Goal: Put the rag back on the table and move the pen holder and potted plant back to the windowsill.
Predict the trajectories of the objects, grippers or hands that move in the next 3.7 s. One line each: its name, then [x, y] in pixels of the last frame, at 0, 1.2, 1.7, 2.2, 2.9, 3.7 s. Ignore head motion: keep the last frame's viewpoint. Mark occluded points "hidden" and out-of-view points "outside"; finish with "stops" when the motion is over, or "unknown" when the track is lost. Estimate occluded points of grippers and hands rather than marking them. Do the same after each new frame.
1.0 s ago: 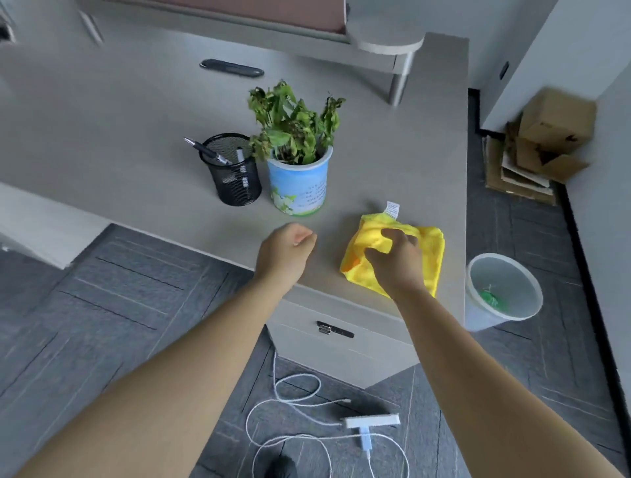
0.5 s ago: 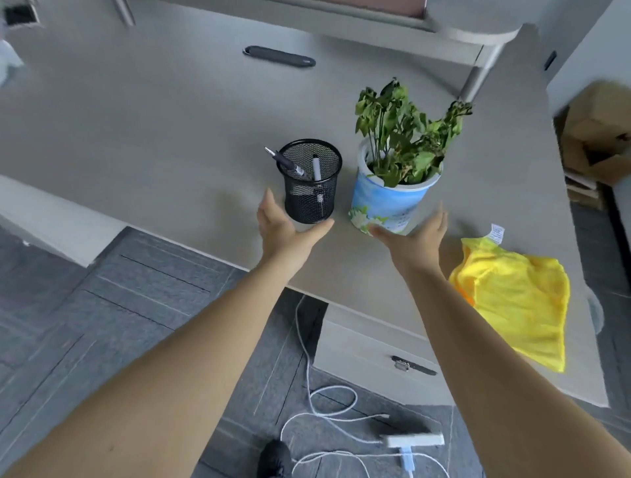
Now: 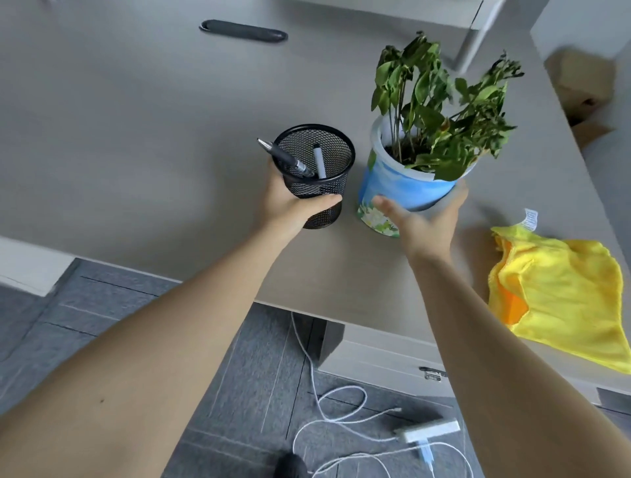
black mesh pen holder with pens: [314, 175] outside hidden hidden hidden outside
green plant in blue pot: [416, 166] hidden hidden hidden hidden outside

